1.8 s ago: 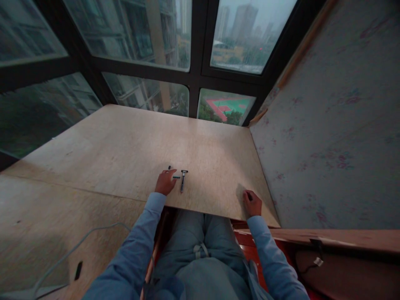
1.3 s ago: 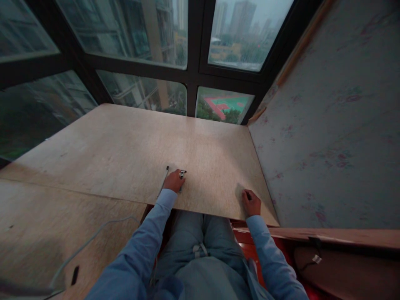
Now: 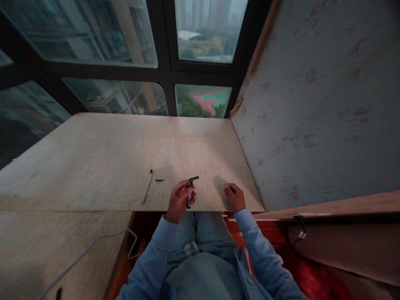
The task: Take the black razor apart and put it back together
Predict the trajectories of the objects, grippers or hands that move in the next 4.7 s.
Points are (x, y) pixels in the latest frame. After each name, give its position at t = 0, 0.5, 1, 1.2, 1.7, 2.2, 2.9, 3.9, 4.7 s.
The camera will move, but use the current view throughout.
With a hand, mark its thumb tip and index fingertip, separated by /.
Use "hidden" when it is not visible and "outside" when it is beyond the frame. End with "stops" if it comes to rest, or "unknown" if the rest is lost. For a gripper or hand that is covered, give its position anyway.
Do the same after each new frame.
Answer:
black and silver razor handle: (189, 195) (199, 201) (202, 203) (202, 203) (203, 201) (204, 195) (233, 183) stops
black and green razor cartridge: (194, 178) (205, 184) (208, 187) (209, 189) (212, 191) (224, 188) (238, 194) (228, 186) (175, 202)
left hand: (192, 189)/(190, 184) (198, 185)/(205, 191) (202, 190)/(206, 196) (204, 192)/(206, 199) (204, 192)/(207, 199) (206, 186)/(209, 188) (236, 178)/(235, 183) (221, 193)/(223, 182) (178, 204)/(180, 199)
right hand: (226, 186)/(224, 187) (210, 190)/(208, 182) (209, 195)/(207, 185) (211, 195)/(208, 187) (214, 198)/(210, 187) (224, 195)/(222, 185) (239, 200)/(236, 193) (226, 190)/(227, 183) (178, 182)/(180, 182)

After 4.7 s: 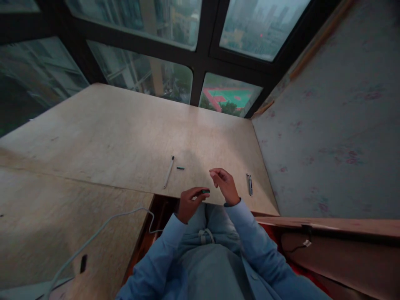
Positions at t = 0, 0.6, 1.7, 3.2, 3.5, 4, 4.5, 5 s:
black and green razor cartridge: (205, 192) (179, 198) (225, 179) (242, 185) (243, 183) (243, 179) (235, 176) (232, 173)
white toothbrush with dark bristles: (169, 172) (169, 172) (246, 177) (251, 189) (254, 188) (256, 179) (248, 176) (250, 172)
left hand: (208, 194)/(208, 190) (180, 199)/(182, 195) (227, 180)/(224, 179) (243, 190)/(245, 181) (246, 188)/(246, 180) (240, 177)/(243, 177) (232, 175)/(236, 173) (229, 172)/(234, 172)
right hand: (210, 173)/(209, 174) (163, 179)/(169, 179) (242, 186)/(239, 181) (246, 194)/(243, 184) (249, 190)/(247, 180) (249, 183)/(243, 179) (243, 179)/(235, 180) (240, 174)/(233, 174)

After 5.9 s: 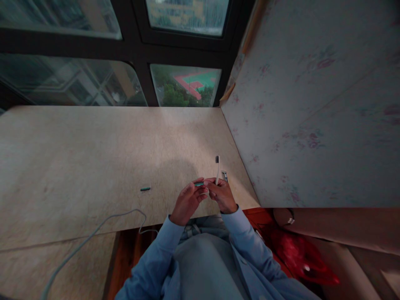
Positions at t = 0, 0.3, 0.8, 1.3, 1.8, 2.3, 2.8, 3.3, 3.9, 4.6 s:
white toothbrush with dark bristles: (217, 176) (217, 179) (211, 185) (213, 187) (206, 191) (209, 191) (211, 190) (206, 189) (206, 192) (204, 195)
left hand: (194, 184)/(202, 181) (196, 186)/(205, 189) (196, 185)/(206, 193) (192, 178)/(205, 181) (197, 179)/(208, 180) (196, 178)/(208, 180) (193, 177)/(204, 180) (194, 180)/(203, 182) (195, 183)/(204, 186) (193, 184)/(203, 187)
right hand: (205, 182)/(203, 183) (206, 185)/(205, 185) (206, 188)/(205, 189) (219, 193)/(210, 189) (212, 200)/(206, 203) (214, 200)/(206, 200) (214, 197)/(209, 198) (210, 198)/(204, 198) (211, 201)/(204, 201) (211, 205)/(204, 202)

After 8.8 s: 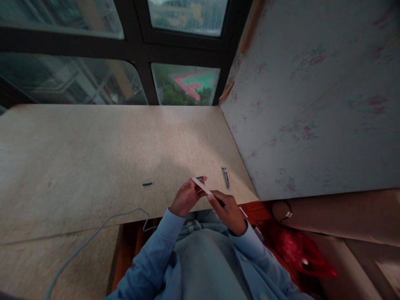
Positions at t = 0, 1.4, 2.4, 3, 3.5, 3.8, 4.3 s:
white toothbrush with dark bristles: (203, 187) (207, 188) (207, 187) (206, 187) (214, 183) (211, 179) (211, 176)
left hand: (194, 179)/(199, 181) (194, 178)/(201, 180) (197, 183)/(202, 182) (195, 185)/(202, 181) (204, 187)/(198, 176) (205, 190)/(200, 180) (206, 191)/(198, 176)
right hand: (210, 196)/(203, 195) (213, 198)/(206, 197) (213, 196)/(206, 197) (212, 196)/(206, 197) (216, 189)/(210, 189) (208, 185)/(205, 187) (206, 183)/(205, 188)

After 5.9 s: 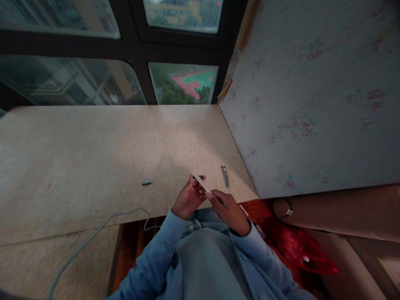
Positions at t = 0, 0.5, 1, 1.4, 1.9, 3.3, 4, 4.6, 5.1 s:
left hand: (192, 174)/(204, 178) (193, 175)/(201, 181) (191, 173)/(200, 176) (191, 170)/(199, 174) (192, 169)/(200, 173) (189, 174)/(199, 180) stops
right hand: (208, 194)/(205, 203) (212, 191)/(208, 199) (210, 184)/(207, 191) (209, 184)/(207, 192) (211, 183)/(207, 189) (210, 193)/(207, 199) stops

